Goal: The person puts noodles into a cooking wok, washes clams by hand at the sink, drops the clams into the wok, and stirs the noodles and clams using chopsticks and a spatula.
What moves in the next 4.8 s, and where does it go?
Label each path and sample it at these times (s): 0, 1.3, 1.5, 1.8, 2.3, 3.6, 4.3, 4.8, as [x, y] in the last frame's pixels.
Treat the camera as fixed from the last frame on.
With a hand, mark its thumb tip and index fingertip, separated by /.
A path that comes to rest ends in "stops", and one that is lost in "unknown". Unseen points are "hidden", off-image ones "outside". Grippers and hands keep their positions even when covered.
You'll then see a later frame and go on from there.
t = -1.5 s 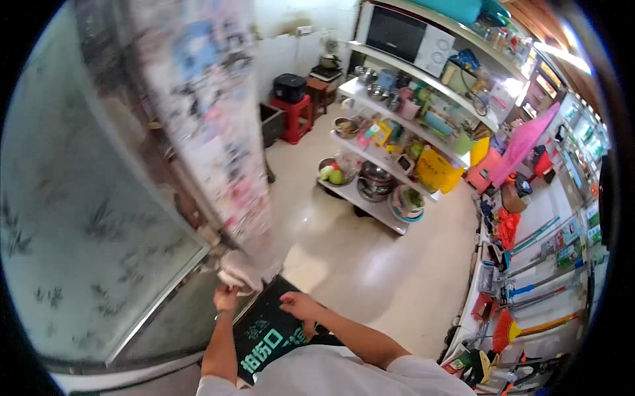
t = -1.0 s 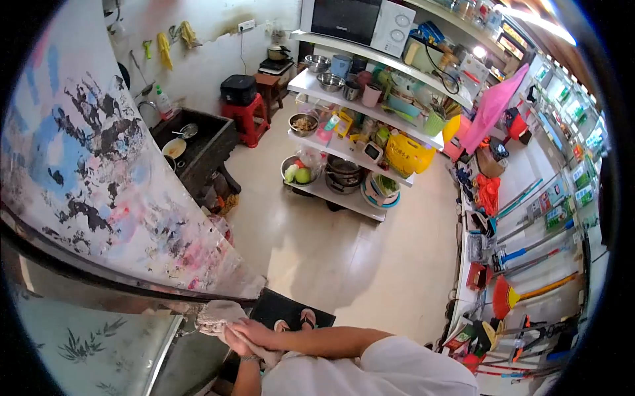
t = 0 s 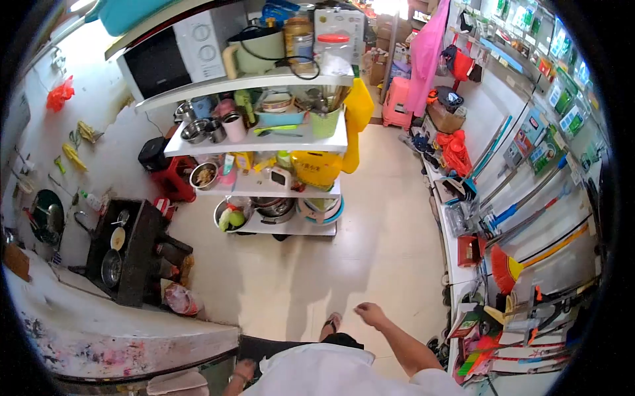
pair of wooden chopsticks: hidden hidden hidden hidden [380, 100] outside hidden hidden
left hand: [255, 361]/[250, 360] [326, 108]/[321, 103] [323, 110]/[318, 104] [346, 93]/[341, 95] [390, 110]/[386, 109] outside outside outside
right hand: [354, 311]/[356, 310] [426, 202]/[424, 204] [430, 189]/[429, 190] [427, 184]/[426, 186] [426, 189]/[424, 192] outside unknown

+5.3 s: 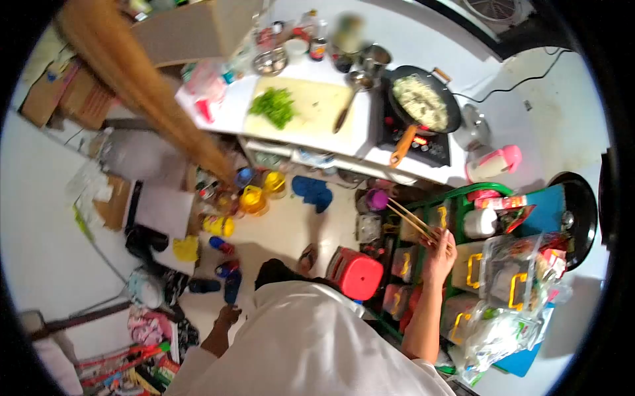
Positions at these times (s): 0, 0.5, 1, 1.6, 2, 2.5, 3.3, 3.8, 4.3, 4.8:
pair of wooden chopsticks: [414, 221] [452, 123] [439, 98] [443, 99] [433, 97] [439, 81] [447, 107] [443, 90] [446, 81] [428, 78]
left hand: [237, 304]/[236, 303] [257, 206]/[256, 207] [272, 232]/[272, 232] [287, 198]/[285, 197] [273, 231]/[272, 227] [274, 222]/[274, 218] [280, 226]/[279, 223] [280, 223]/[279, 222] [277, 228]/[277, 227] [281, 221]/[282, 217]
right hand: [449, 233]/[437, 230] [474, 128]/[466, 131] [446, 92]/[444, 97] [452, 94]/[451, 100] [447, 98]/[446, 100] [446, 89]/[446, 89] [456, 99]/[454, 105] [453, 85]/[451, 89] [456, 75]/[453, 82] [436, 75]/[433, 79]

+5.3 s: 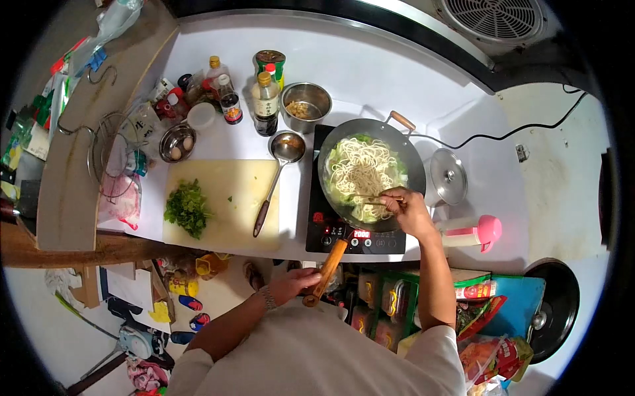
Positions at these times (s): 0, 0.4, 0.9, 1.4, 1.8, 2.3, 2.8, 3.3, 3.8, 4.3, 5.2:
pair of wooden chopsticks: [375, 199] [417, 184] [408, 166] [395, 142] [204, 236] [158, 289] [162, 298] [195, 312] [198, 320] stops
left hand: [317, 278]/[321, 276] [335, 284]/[332, 288] [318, 289]/[317, 280] [231, 348]/[228, 347] [225, 368]/[223, 365] [224, 376]/[226, 373] [224, 376]/[226, 373] [218, 371]/[220, 369] stops
right hand: [384, 203]/[386, 201] [432, 183]/[430, 186] [432, 159]/[429, 161] [406, 158]/[406, 150] [212, 278]/[215, 253] [149, 301]/[156, 292] [153, 313]/[159, 304] [193, 316]/[200, 311] [195, 324]/[203, 317] [200, 326]/[207, 320] [196, 321]/[203, 316]

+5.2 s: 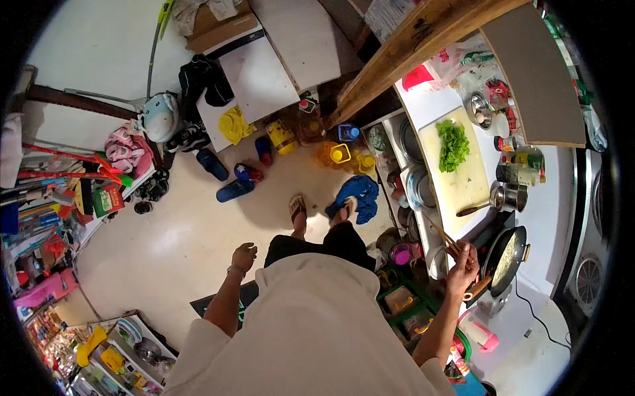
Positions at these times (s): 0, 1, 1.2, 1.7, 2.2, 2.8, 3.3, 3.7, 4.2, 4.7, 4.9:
pair of wooden chopsticks: [443, 236] [441, 232] [433, 219] [417, 197] [436, 205] [493, 184] [489, 110] [478, 113] stops
left hand: [255, 249]/[253, 246] [263, 234]/[262, 231] [253, 249]/[251, 246] [248, 239]/[246, 235] [249, 245]/[248, 242] [279, 197]/[280, 198] [318, 216]/[317, 211] [322, 227]/[318, 219] [322, 157]/[321, 159] [320, 173]/[318, 172] [306, 172]/[302, 169]
right hand: [468, 246]/[459, 244] [466, 245]/[456, 243] [460, 232]/[451, 229] [447, 208]/[438, 207] [459, 219]/[451, 220] [483, 205]/[488, 202] [485, 131]/[486, 125] [476, 141]/[490, 124] [436, 240]/[444, 239] [457, 235]/[463, 236] [471, 216]/[476, 221]

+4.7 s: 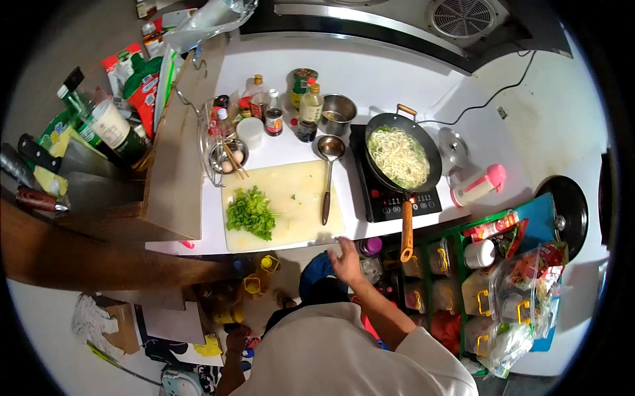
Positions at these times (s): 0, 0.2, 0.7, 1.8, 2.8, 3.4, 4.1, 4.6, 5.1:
metal spatula with dark handle: [328, 183] [328, 184] [334, 178] [425, 169] [422, 176] [418, 153] [416, 154] [430, 169] [429, 179]
left hand: [247, 332]/[247, 331] [247, 335]/[245, 334] [265, 329]/[267, 324] [267, 312]/[265, 309] [272, 310]/[268, 308] [268, 321]/[265, 316] [269, 316]/[268, 315] stops
right hand: [332, 251]/[338, 239] [327, 210]/[337, 201] [333, 204]/[338, 199] [434, 189]/[439, 178] [442, 204]/[445, 194] [432, 173]/[433, 157] [447, 173]/[438, 161] [457, 184]/[455, 177] [458, 194]/[460, 193]

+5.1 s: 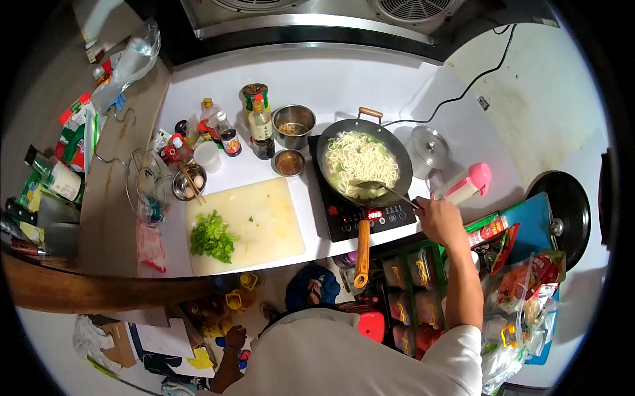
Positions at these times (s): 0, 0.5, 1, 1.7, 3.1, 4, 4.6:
metal spatula with dark handle: [391, 191] [412, 170] [401, 155] [386, 170] [409, 180] [382, 175] [395, 155]
right hand: [419, 211]/[423, 209] [437, 189]/[439, 190] [418, 171]/[421, 173] [409, 185]/[411, 181] [431, 207]/[427, 191] [404, 207]/[405, 198] [399, 214]/[407, 198]

